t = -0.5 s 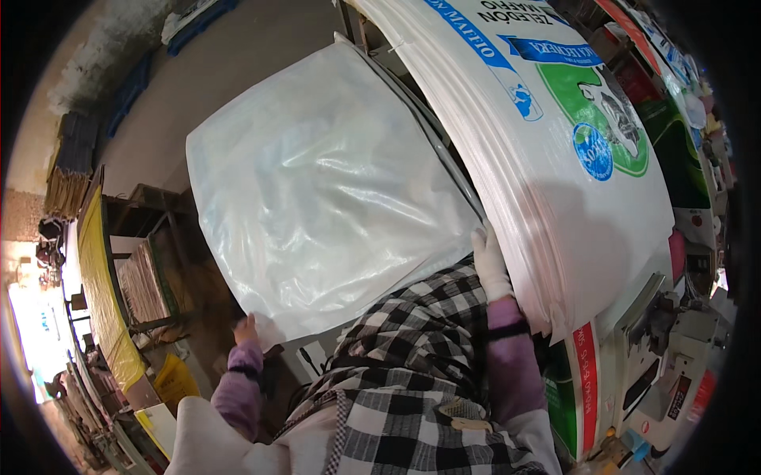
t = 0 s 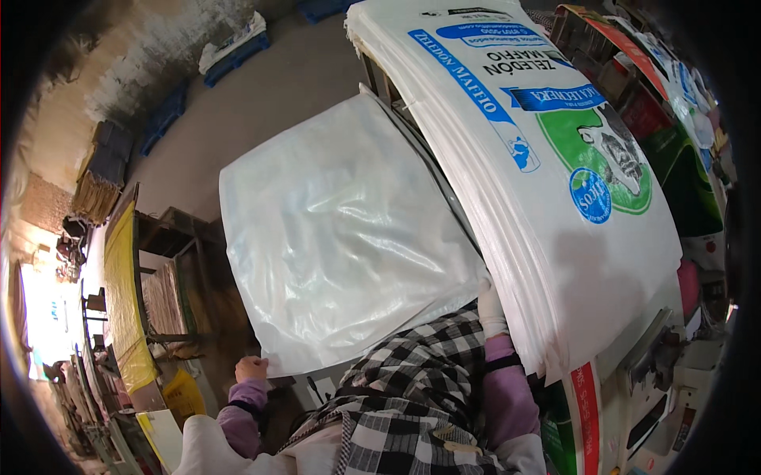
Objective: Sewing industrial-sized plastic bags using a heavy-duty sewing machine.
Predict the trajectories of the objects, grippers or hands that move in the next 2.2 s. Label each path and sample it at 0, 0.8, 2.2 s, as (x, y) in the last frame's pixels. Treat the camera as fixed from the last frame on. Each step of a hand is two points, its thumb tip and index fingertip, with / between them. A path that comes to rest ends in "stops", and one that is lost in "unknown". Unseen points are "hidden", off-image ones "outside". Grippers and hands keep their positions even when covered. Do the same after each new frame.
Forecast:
left hand: (267, 358)/(261, 362) (270, 350)/(274, 346) (374, 189)/(378, 180)
right hand: (484, 280)/(498, 264) (483, 272)/(488, 267) (490, 380)/(494, 371)

